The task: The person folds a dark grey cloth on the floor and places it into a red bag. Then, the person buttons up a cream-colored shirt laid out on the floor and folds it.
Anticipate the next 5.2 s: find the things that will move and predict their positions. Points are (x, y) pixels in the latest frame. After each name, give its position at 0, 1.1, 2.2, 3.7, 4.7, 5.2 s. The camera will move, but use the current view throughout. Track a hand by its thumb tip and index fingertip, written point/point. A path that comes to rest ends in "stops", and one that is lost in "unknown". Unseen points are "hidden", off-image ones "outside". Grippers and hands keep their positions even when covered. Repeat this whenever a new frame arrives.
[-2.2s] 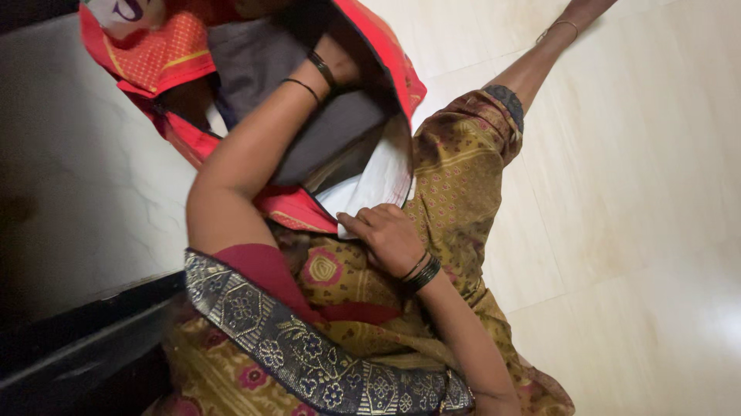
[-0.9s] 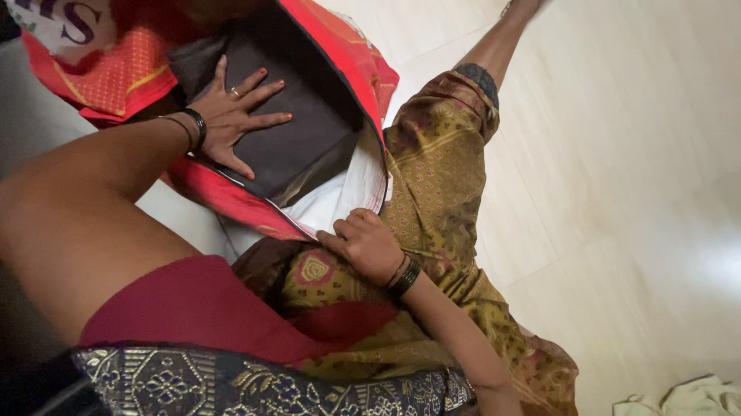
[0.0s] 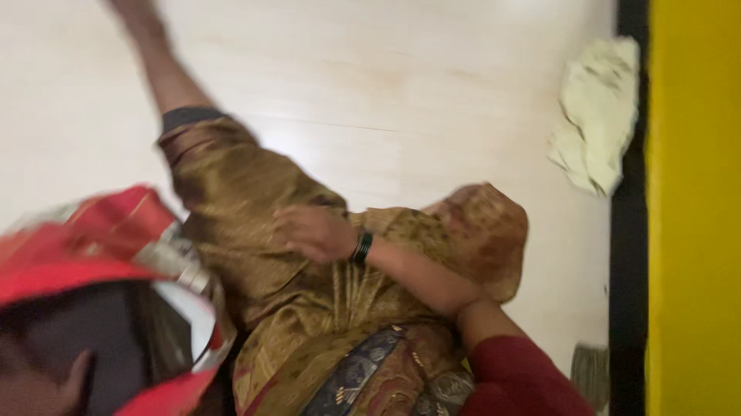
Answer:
cream shirt: (596, 113) (632, 110) (394, 107) (384, 143) (373, 108) (372, 110)
folded dark grey cloth: (81, 347) hidden (87, 301) stops
left hand: outside (310, 94)/(303, 67) (365, 169)/(364, 153) (241, 32)/(231, 17) (337, 174)/(311, 138) (324, 152)/(326, 140)
right hand: (289, 246)/(273, 237) (461, 134)/(455, 140) (377, 159)/(375, 145) (510, 70)/(529, 52) (437, 161)/(460, 140) (434, 153)/(434, 152)

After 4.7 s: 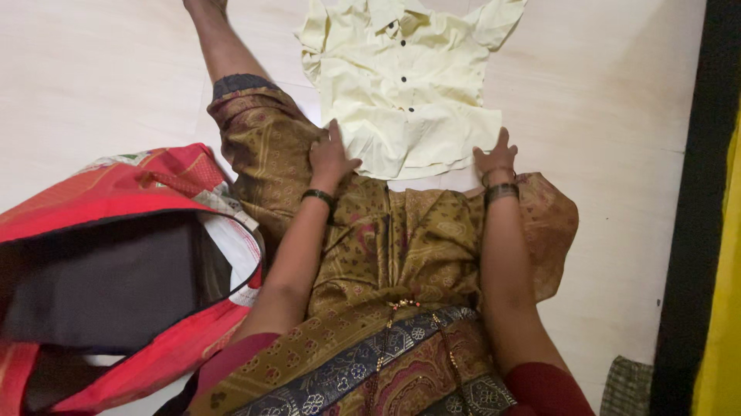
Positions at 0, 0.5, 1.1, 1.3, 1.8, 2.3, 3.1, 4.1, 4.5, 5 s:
cream shirt: (403, 92) (404, 93) (396, 142) (393, 145) (393, 125) (377, 118) (390, 125) stops
left hand: (358, 162)/(335, 121) (348, 136)/(351, 124) (293, 239)/(296, 223) (307, 225)/(306, 190) (387, 214)/(386, 209) (382, 157)/(371, 171) (400, 176)/(387, 175) (397, 181)/(397, 168) (399, 185)/(398, 168) (402, 186)/(391, 166)
right hand: (472, 153)/(503, 131) (470, 142)/(470, 142) (516, 251)/(517, 248) (520, 229)/(522, 224) (399, 194)/(396, 175) (400, 199)/(400, 189) (396, 172)/(395, 168) (401, 183)/(403, 178) stops

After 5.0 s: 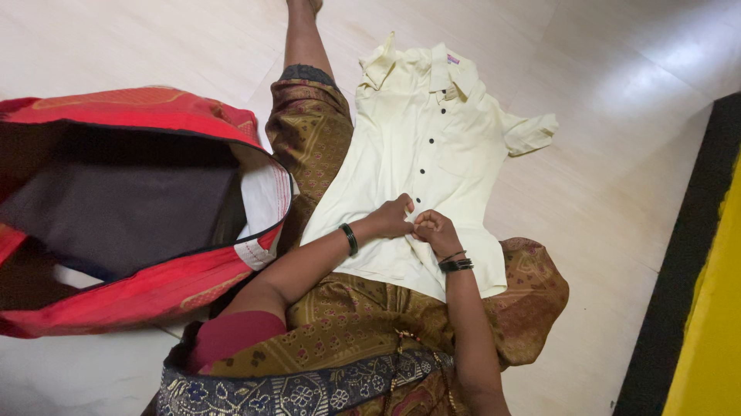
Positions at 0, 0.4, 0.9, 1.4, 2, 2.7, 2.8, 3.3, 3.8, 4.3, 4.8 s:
cream shirt: (424, 170) (424, 170) (423, 171) (424, 170) (423, 168) (424, 172) (425, 173) (426, 179) (429, 193) (433, 193) (423, 193)
left hand: (414, 230)/(409, 209) (412, 228)/(409, 207) (408, 230)/(410, 213) (406, 230)/(410, 212) (414, 223)/(411, 214) (412, 224)/(410, 209) (412, 224)/(411, 213) (406, 208)/(408, 212) (412, 216)/(408, 216) stops
right hand: (416, 229)/(417, 222) (412, 227)/(413, 223) (410, 231)/(411, 223) (409, 232)/(408, 224) (412, 228)/(409, 217) (415, 228)/(417, 202) (415, 227)/(417, 209) (424, 227)/(418, 225) (415, 248)/(409, 249) (425, 212)/(425, 210) (417, 220)/(421, 218)

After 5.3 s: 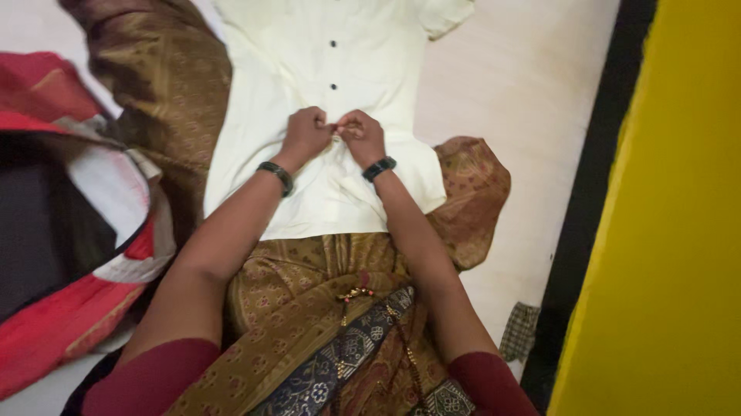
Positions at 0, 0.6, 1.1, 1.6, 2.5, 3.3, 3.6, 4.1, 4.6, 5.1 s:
cream shirt: (330, 98) (329, 75) (324, 79) (322, 84) (326, 110) (327, 128) (323, 127) (323, 129) (323, 129) (322, 142)
left hand: (335, 126)/(321, 128) (337, 113)/(332, 111) (339, 99)/(323, 109) (331, 93)/(316, 97) (329, 118)/(322, 124) (332, 125)/(330, 130) (327, 126)/(321, 130) (323, 128)/(318, 127) (321, 129)/(314, 123) (324, 133)/(319, 132)
right hand: (339, 129)/(341, 124) (345, 110)/(346, 92) (339, 117)/(343, 121) (335, 130)/(345, 130) (352, 118)/(353, 120) (334, 134)/(332, 128) (339, 124)/(338, 123) (329, 127)/(333, 124) (326, 135)/(331, 129) (325, 138)/(334, 135)

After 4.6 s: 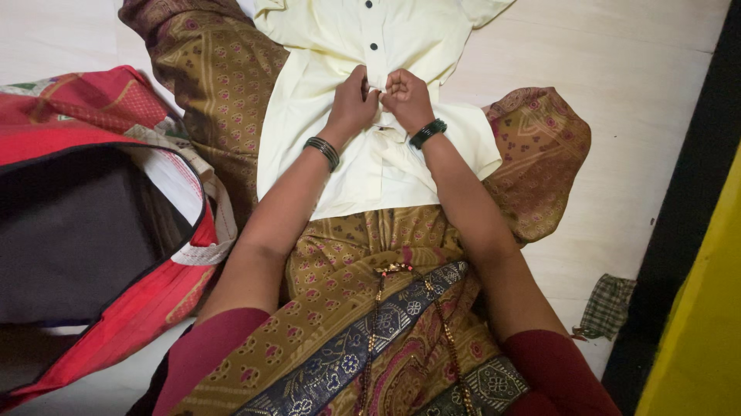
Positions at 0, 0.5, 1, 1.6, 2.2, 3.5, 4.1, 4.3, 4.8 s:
cream shirt: (377, 89) (378, 103) (376, 96) (377, 96) (377, 98) (372, 103) stops
left hand: (375, 89)/(367, 84) (378, 93)/(373, 93) (366, 72)/(351, 82) (370, 85)/(368, 88) (371, 89)/(362, 93) (363, 68)/(358, 72) (370, 92)/(354, 81) (368, 92)/(354, 86) (375, 90)/(368, 91)
right hand: (381, 96)/(386, 87) (382, 98)/(391, 94) (374, 114)/(383, 111) (381, 89)/(380, 78) (377, 96)/(378, 88) (383, 93)/(389, 93) (387, 90)/(383, 91) (382, 97)/(380, 96) (379, 93)/(383, 92)

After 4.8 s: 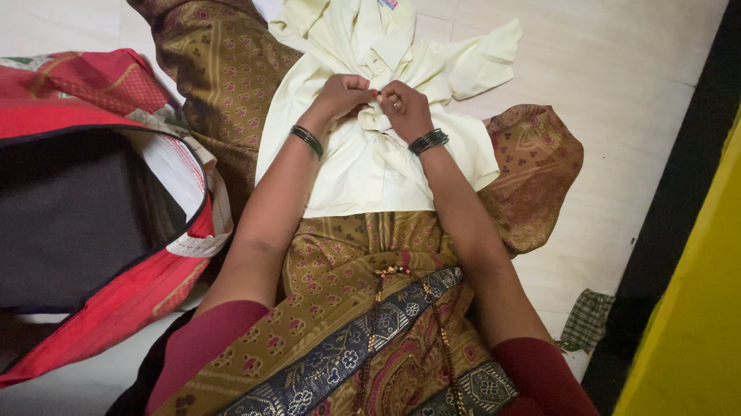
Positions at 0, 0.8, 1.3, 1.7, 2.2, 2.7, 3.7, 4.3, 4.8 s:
left hand: (377, 96)/(370, 96) (374, 93)/(362, 95) (377, 94)/(371, 90) (358, 72)/(362, 71) (390, 103)/(386, 69) (381, 97)/(373, 82) (373, 86)/(377, 75) (375, 91)/(368, 92) (376, 96)/(369, 90)
right hand: (380, 99)/(384, 98) (384, 99)/(384, 100) (385, 95)/(386, 96) (396, 88)/(392, 90) (393, 87)/(402, 94) (407, 80)/(395, 83) (405, 90)/(396, 71) (378, 94)/(380, 77) (376, 98)/(381, 73)

